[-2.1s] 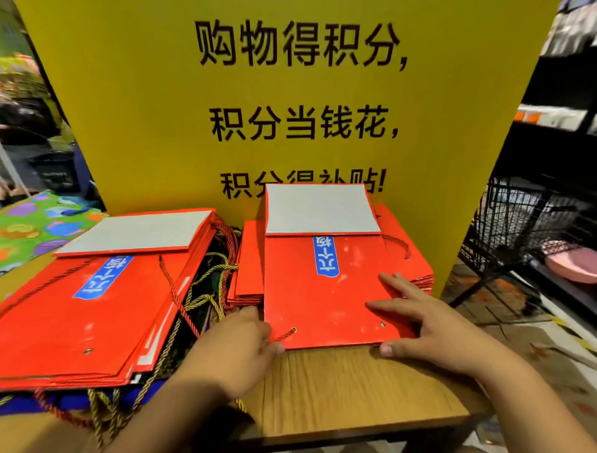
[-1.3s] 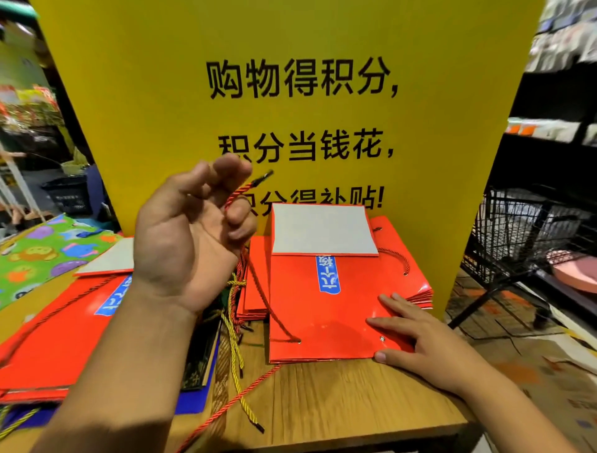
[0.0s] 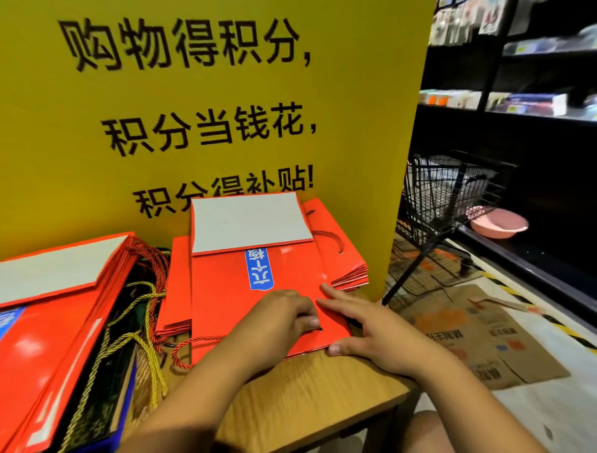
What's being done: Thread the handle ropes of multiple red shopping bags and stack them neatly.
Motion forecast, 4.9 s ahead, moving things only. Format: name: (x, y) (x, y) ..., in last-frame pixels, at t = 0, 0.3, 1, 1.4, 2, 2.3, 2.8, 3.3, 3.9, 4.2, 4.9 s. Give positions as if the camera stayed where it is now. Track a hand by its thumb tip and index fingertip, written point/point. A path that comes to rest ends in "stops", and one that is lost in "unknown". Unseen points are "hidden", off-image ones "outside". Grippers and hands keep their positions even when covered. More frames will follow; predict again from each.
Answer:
red paper shopping bag with rope handles: (261, 276) (260, 275) (257, 281) (256, 282) (253, 279) (252, 279) (249, 280) (257, 279) (260, 288) (254, 284) (264, 179)
left hand: (320, 319)/(317, 323) (321, 312)/(319, 313) (315, 321)/(322, 320) (313, 317)/(321, 321) (310, 325)/(316, 302) (308, 325)/(316, 305) (299, 322)/(312, 309) (306, 331)/(287, 328) (240, 259)/(241, 278) (199, 241)/(197, 264) (185, 189)/(184, 140)
right hand: (327, 352)/(316, 295) (326, 347)/(314, 299) (326, 321)/(337, 312) (307, 331)/(325, 328) (319, 319)/(322, 327) (317, 314)/(322, 330) (369, 236)/(374, 251) (339, 261)/(339, 293) (356, 307)/(322, 300) (333, 310)/(320, 288) (339, 162)/(330, 151)

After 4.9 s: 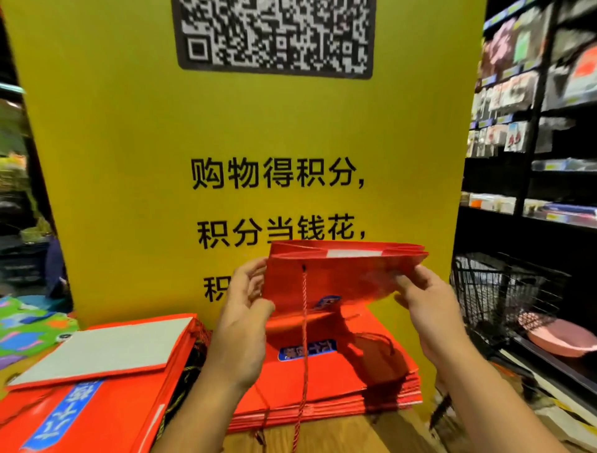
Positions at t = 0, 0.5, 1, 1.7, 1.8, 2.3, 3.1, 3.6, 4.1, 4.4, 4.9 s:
red paper shopping bag with rope handles: (331, 290) (325, 324) (296, 393) (297, 407) stops
left hand: (272, 297)/(278, 259) (251, 259)/(241, 226) (274, 338)/(272, 343) (323, 331)/(325, 330) (328, 321)/(331, 326) (334, 281)/(332, 276) (312, 338)/(313, 329) (318, 336)/(320, 336) (320, 335)/(312, 319) (316, 347)/(310, 339) (315, 330)/(308, 333)
right hand: (393, 276)/(386, 267) (352, 241)/(364, 215) (316, 333)/(328, 311) (316, 337)/(318, 322) (316, 336)/(319, 323) (314, 336)/(320, 319) (328, 334)/(320, 317) (328, 333)/(320, 316) (336, 335)/(320, 325) (334, 325)/(329, 336) (314, 334)/(318, 338)

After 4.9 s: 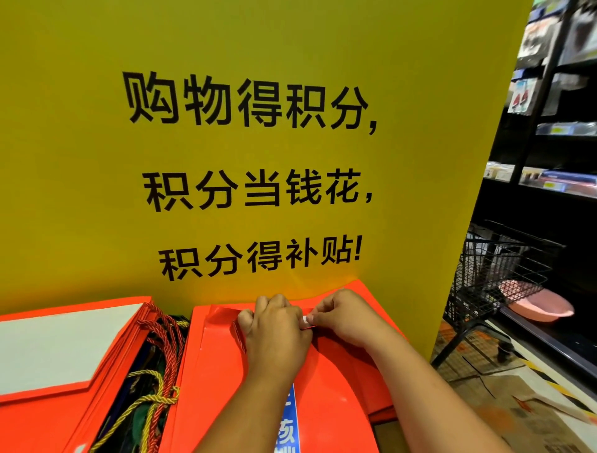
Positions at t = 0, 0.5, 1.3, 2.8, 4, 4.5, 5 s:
red paper shopping bag with rope handles: (280, 413) (279, 418) (285, 414) (292, 420) (344, 301) (301, 370) (301, 364)
left hand: (306, 316)/(298, 319) (312, 320)/(302, 322) (319, 320)/(299, 321) (226, 271)/(225, 287) (325, 316)/(299, 265) (290, 356)/(270, 321) (291, 352)/(272, 317)
right hand: (305, 320)/(310, 325) (308, 316)/(319, 328) (407, 263)/(399, 264) (324, 302)/(327, 295) (436, 274)/(434, 279) (391, 317)/(378, 294) (329, 339)/(340, 300)

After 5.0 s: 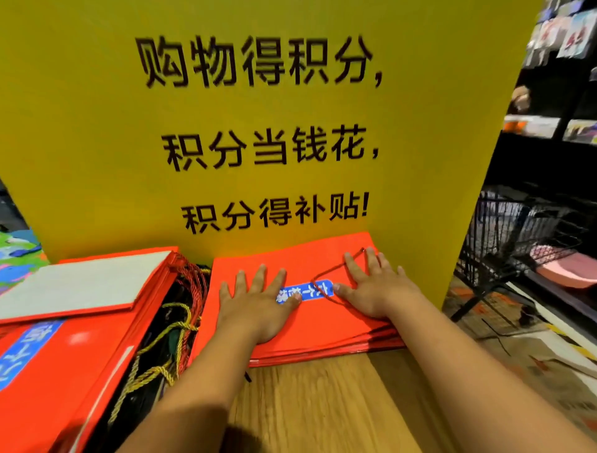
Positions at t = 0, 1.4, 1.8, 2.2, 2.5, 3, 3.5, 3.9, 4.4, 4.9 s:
red paper shopping bag with rope handles: (300, 295) (374, 301) stops
red paper shopping bag with rope handles: (33, 353) (32, 364) (56, 360) (209, 287) (292, 324) (292, 339) (288, 340) (289, 348) (289, 335) (282, 338)
left hand: (299, 294)/(283, 266) (13, 351)/(26, 317) outside/(12, 344) (119, 385)/(139, 336) (246, 405)/(244, 353) (208, 378)/(228, 343) (269, 332)/(269, 363) (314, 214)/(338, 232) (339, 294)/(349, 284) (345, 412)/(352, 406)
right hand: (334, 286)/(346, 252) (111, 319)/(160, 296) (134, 328)/(158, 332) (283, 250)/(290, 240) (345, 292)/(354, 284) (350, 451)/(329, 353) (340, 446)/(328, 354) outside/(327, 357) outside/(331, 357) outside/(343, 357)

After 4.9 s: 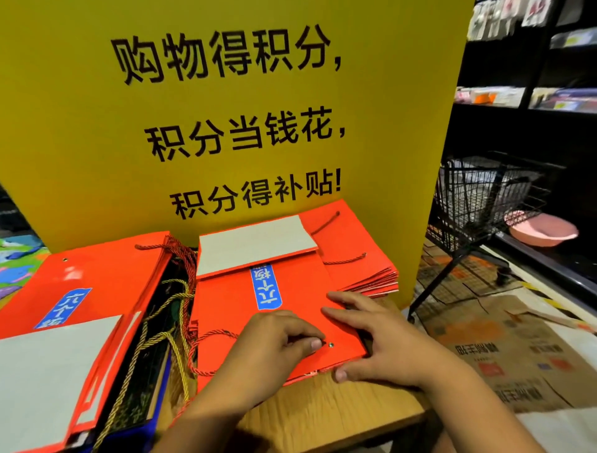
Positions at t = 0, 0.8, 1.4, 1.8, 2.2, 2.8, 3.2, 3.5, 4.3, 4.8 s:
red paper shopping bag with rope handles: (268, 294) (266, 294) (266, 296) (266, 295) (265, 294) (258, 285) (258, 285) (261, 287) (265, 301) (265, 298)
left hand: (322, 343)/(327, 339) (328, 334)/(332, 334) (322, 334)/(328, 333) (323, 333)/(323, 336) (326, 332)/(333, 329) (323, 333)/(326, 314) (323, 326)/(319, 318) (329, 339)/(301, 340) (223, 258)/(233, 277) (207, 242)/(206, 252)
right hand: (333, 381)/(320, 306) (332, 364)/(322, 309) (336, 322)/(344, 316) (334, 335)/(334, 330) (332, 340)/(345, 349) (372, 311)/(396, 325) (418, 261)/(429, 279) (388, 243)/(363, 254) (362, 315)/(330, 305) (335, 304)/(331, 287)

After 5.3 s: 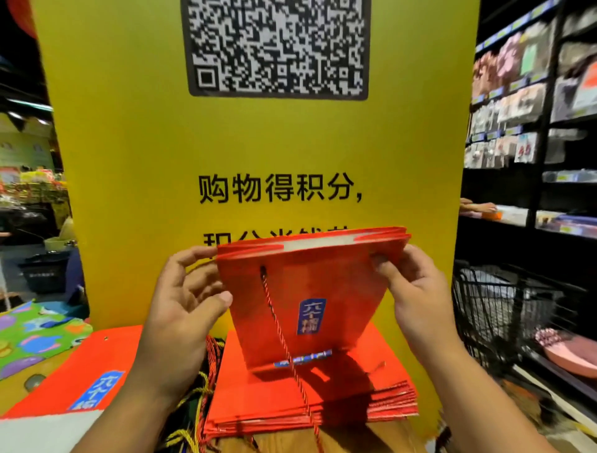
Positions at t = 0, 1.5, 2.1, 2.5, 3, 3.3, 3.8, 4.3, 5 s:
red paper shopping bag with rope handles: (310, 304) (292, 397) (288, 381) (289, 375) (287, 400) (277, 409) (273, 423) stops
left hand: (227, 285)/(222, 251) (274, 316)/(277, 312) (297, 255)/(302, 258) (318, 248)/(322, 246) (288, 334)/(293, 331) (297, 336)/(300, 337) (298, 332)/(293, 334) (301, 336)/(292, 334) (306, 343)/(297, 339)
right hand: (375, 259)/(374, 248) (308, 338)/(310, 316) (308, 338)/(310, 315) (307, 338)/(310, 316) (307, 339)/(308, 317) (304, 345)/(304, 324) (306, 345)/(301, 329) stops

